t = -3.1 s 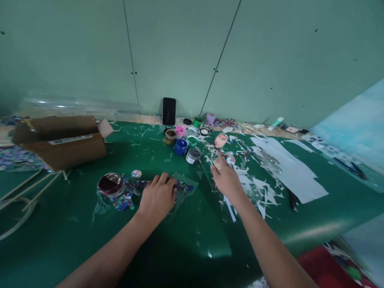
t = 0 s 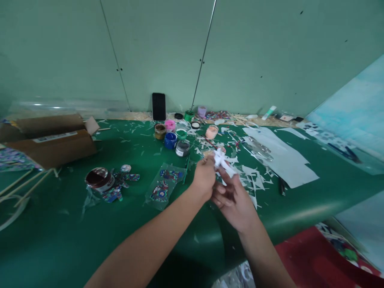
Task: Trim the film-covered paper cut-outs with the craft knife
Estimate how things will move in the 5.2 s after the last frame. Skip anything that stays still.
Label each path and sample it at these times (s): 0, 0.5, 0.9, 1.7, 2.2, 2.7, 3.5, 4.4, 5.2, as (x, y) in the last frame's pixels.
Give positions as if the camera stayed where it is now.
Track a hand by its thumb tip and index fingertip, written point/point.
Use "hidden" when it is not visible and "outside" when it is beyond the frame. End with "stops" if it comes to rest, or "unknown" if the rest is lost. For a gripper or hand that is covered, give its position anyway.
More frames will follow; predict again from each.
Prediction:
white paper scrap with thin strips: (223, 162) (223, 170) (223, 171) (228, 176) (224, 177) (225, 179) (224, 183) (209, 167) (210, 182)
left hand: (208, 151)/(217, 158) (215, 157)/(219, 161) (213, 161)/(220, 163) (223, 168)/(227, 175) (222, 169)/(223, 169) (223, 166)/(229, 175) (221, 165)/(232, 174) (202, 158)/(212, 162) (219, 179)/(226, 177)
right hand: (236, 171)/(217, 171) (256, 176)/(234, 175) (246, 177)/(216, 170) (225, 180)/(211, 173) (209, 187)/(207, 197) (216, 185)/(215, 197) (220, 186)/(228, 204) (254, 214)/(244, 222) (243, 220)/(241, 225)

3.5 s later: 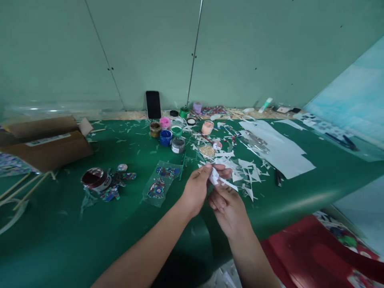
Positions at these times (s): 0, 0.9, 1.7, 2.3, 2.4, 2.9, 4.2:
white paper scrap with thin strips: (216, 178) (203, 163) (204, 177) (204, 188) (204, 188) (204, 188) hidden
folded white paper with slits: hidden (222, 170) (222, 170) (222, 170) (222, 170) (226, 161) (153, 152)
left hand: (214, 160)/(224, 168) (195, 154)/(206, 157) (213, 174)/(220, 171) (199, 174)/(202, 173) (204, 176)/(204, 172) (211, 164)/(213, 161) (153, 155)/(156, 154)
right hand: (213, 180)/(221, 197) (241, 205)/(232, 213) (230, 211)/(230, 216) (241, 191)/(240, 192) (236, 189)/(233, 189) (223, 169)/(229, 178) (155, 155)/(160, 163)

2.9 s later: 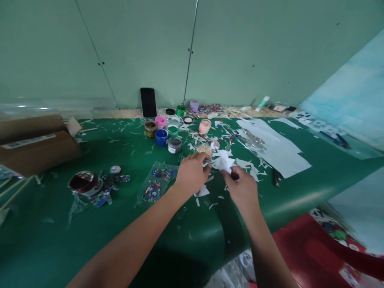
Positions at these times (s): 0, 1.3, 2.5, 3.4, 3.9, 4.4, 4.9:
folded white paper with slits: (224, 162) (147, 154) (157, 147) (154, 154) (143, 148) (135, 144) (144, 144)
left hand: (208, 165)/(210, 162) (147, 157)/(150, 155) (151, 160)/(153, 159) (146, 160)/(151, 162) (138, 157)/(142, 159) (149, 155)/(151, 161) (148, 156)/(149, 163)
right hand: (221, 170)/(227, 179) (149, 156)/(155, 165) (155, 160)/(158, 167) (152, 164)/(152, 163) (149, 164)/(147, 157) (156, 158)/(152, 159) (155, 158)/(151, 158)

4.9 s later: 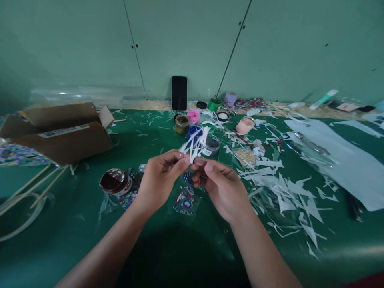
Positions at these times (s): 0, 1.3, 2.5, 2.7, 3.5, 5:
folded white paper with slits: (196, 144) (184, 156) (190, 150) (191, 148) (191, 165) (187, 149)
left hand: (190, 159)/(191, 167) (178, 159)/(183, 158) (191, 162)/(195, 167) (192, 162)/(198, 166) (186, 165)/(190, 167) (191, 158)/(188, 165)
right hand: (204, 164)/(195, 162) (194, 168)/(189, 162) (207, 164)/(199, 161) (206, 163)/(198, 162) (196, 168)/(189, 165) (209, 159)/(210, 169)

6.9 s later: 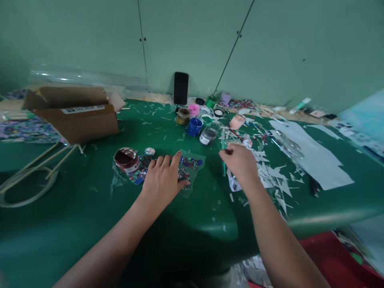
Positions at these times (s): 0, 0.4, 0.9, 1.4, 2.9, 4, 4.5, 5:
small jar of gray paint: (208, 136) (208, 136) (208, 136) (208, 136) (208, 136) (207, 136) (200, 136) (200, 136)
green-handled craft knife: (224, 158) (230, 142) (200, 171) (194, 169) (212, 181) (226, 131) (210, 133) (224, 127)
film-covered colorful cut-out with blue ends: (190, 164) (198, 165) (195, 170) (193, 171) (200, 166) (197, 166) (196, 166) (206, 180)
film-covered colorful patterned cut-out: (183, 179) (187, 177) (185, 182) (182, 187) (188, 174) (185, 149) (187, 149) (189, 142)
left hand: (182, 178)/(181, 153) (182, 169)/(186, 172) (182, 172)/(180, 176) (183, 170)/(181, 176) (182, 160)/(181, 168) (178, 147)/(180, 143) (183, 146)/(183, 144) (201, 177)/(207, 169)
right hand: (224, 152)/(225, 159) (226, 152)/(230, 151) (199, 175)/(199, 177) (198, 176)/(199, 182) (212, 186)/(219, 198) (207, 140)/(217, 135) (196, 141)/(208, 134) (221, 129)/(224, 138)

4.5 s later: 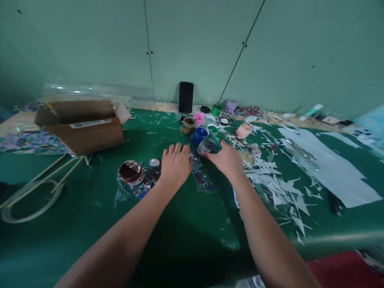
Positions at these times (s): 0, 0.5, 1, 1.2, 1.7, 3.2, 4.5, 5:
green-handled craft knife: (218, 143) (232, 138) (243, 138) (237, 144) (226, 143) (211, 160) hidden hidden
film-covered colorful cut-out with blue ends: (203, 179) (215, 196) (216, 180) (212, 165) (193, 154) (189, 150) (189, 153) (192, 155)
left hand: (190, 158)/(190, 154) (209, 191)/(215, 182) (212, 169)/(212, 162) (205, 155)/(202, 158) (213, 162)/(208, 165) (208, 161)/(200, 177) (208, 154)/(203, 171) (209, 162)/(201, 176)
right hand: (203, 151)/(215, 144) (229, 139)/(233, 149) (237, 141)/(237, 149) (228, 140)/(229, 152) (218, 145)/(217, 158) (207, 160)/(197, 158) (209, 163)/(201, 161) (205, 162)/(199, 160)

